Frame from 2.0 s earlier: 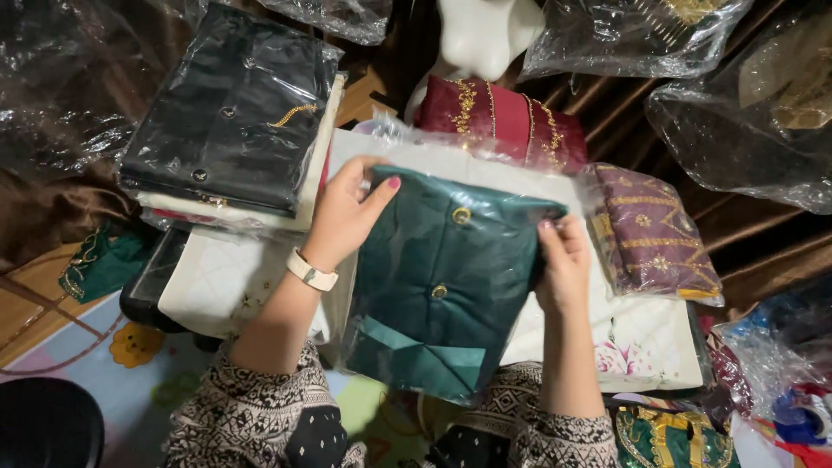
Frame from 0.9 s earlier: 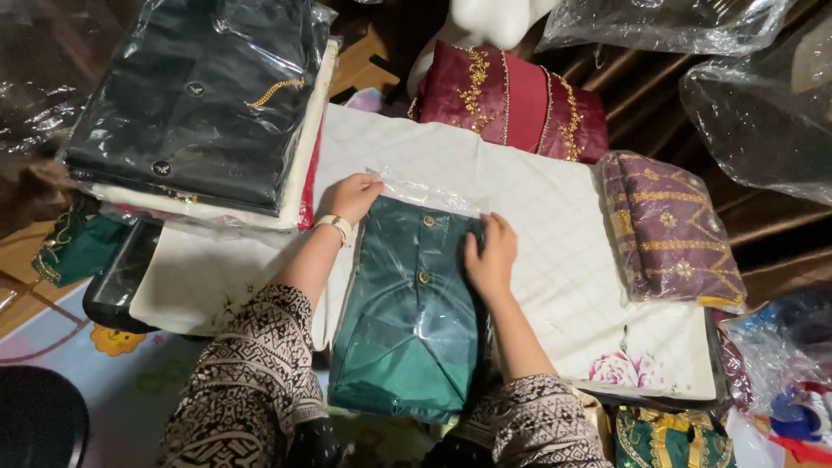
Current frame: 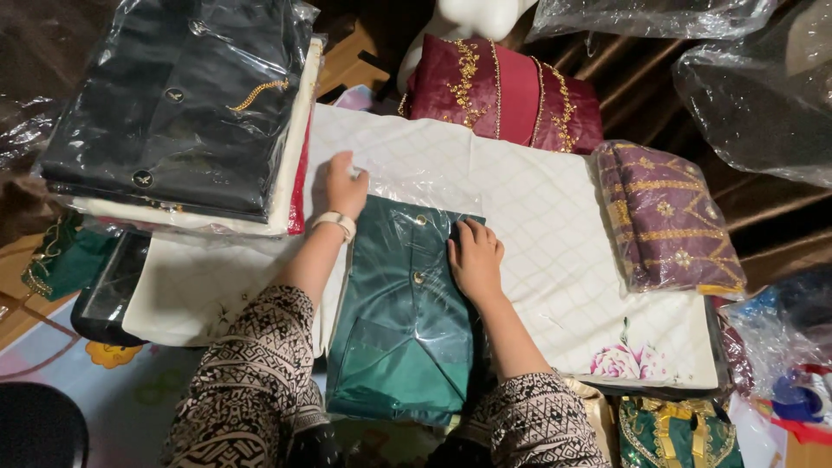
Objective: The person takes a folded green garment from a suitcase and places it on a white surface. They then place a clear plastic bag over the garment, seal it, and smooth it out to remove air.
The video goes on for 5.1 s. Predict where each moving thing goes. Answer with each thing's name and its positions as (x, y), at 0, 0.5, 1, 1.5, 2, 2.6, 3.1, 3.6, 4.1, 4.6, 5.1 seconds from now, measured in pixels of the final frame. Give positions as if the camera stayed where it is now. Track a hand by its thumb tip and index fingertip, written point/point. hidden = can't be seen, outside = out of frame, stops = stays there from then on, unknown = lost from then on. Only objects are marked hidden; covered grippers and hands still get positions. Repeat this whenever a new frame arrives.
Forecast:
left hand: (367, 174)/(352, 153) (438, 238)/(437, 209) (436, 240)/(436, 208) (435, 239)/(438, 207) (435, 238)/(429, 208) (433, 236)/(426, 210) (431, 238)/(428, 208) (431, 237)/(420, 209) (416, 231)/(415, 217) (419, 235)/(428, 215) (419, 232)/(421, 220)
right hand: (448, 243)/(457, 223) (450, 240)/(452, 220) (459, 231)/(462, 213) (474, 204)/(486, 192) (426, 193)/(423, 180) (420, 191)/(418, 181) (428, 188)/(432, 175) (431, 185)/(427, 183) (428, 221)/(418, 208) (440, 236)/(430, 226) (487, 238)/(479, 231)

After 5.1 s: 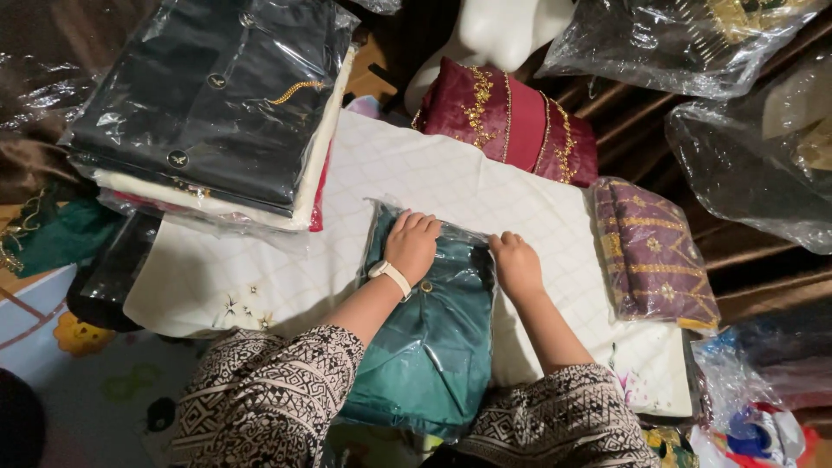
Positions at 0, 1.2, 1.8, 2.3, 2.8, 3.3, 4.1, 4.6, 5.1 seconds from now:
left hand: (435, 237)/(438, 225) (421, 219)/(425, 213) (389, 205)/(395, 203) (404, 210)/(402, 209) (400, 208)/(401, 204) (414, 198)/(400, 201) (390, 225)/(387, 214) (384, 205)/(385, 199) (380, 216)/(383, 219)
right hand: (499, 249)/(493, 242) (437, 250)/(433, 217) stops

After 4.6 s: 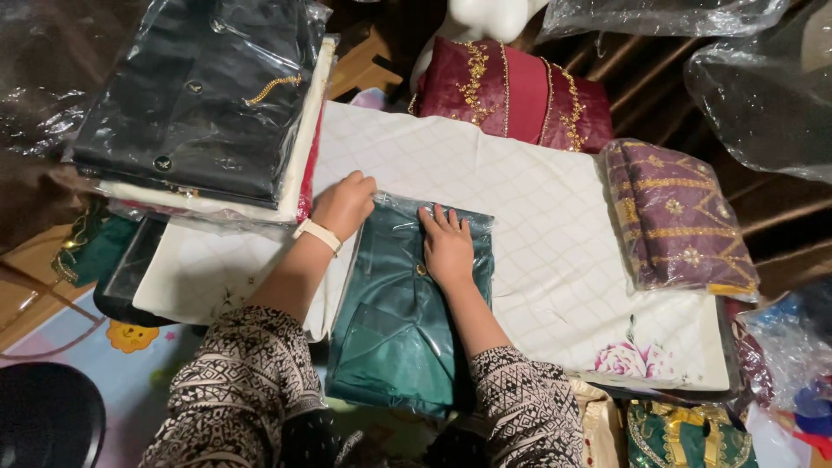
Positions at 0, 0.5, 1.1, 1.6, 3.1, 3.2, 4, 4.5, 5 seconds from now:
left hand: (369, 202)/(370, 196) (368, 214)/(371, 216) (374, 227)/(368, 220) (372, 237)/(367, 230) (422, 238)/(419, 211) (420, 243)/(418, 215) (417, 238)/(417, 219) (440, 250)/(439, 214) (433, 249)/(430, 222)
right hand: (429, 238)/(419, 208) (428, 237)/(418, 209) (429, 235)/(420, 208) (427, 233)/(418, 208) (425, 238)/(433, 215) (438, 237)/(439, 219) (486, 250)/(481, 239) (461, 238)/(466, 205) (467, 240)/(467, 229)

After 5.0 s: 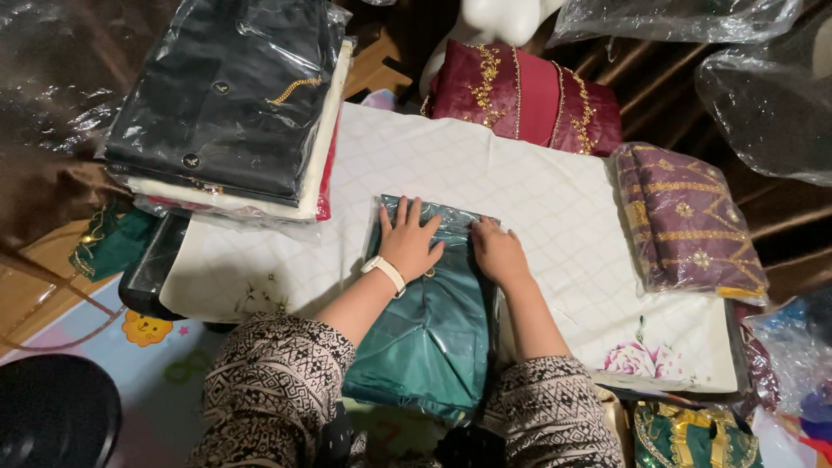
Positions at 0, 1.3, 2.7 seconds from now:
green garment in clear plastic bag: (425, 306) (415, 309) (515, 206)
left hand: (440, 244)/(437, 217) (398, 209)/(399, 183) (452, 143)/(473, 116)
right hand: (472, 237)/(472, 226) (473, 222)/(467, 214) (657, 194)/(667, 165)

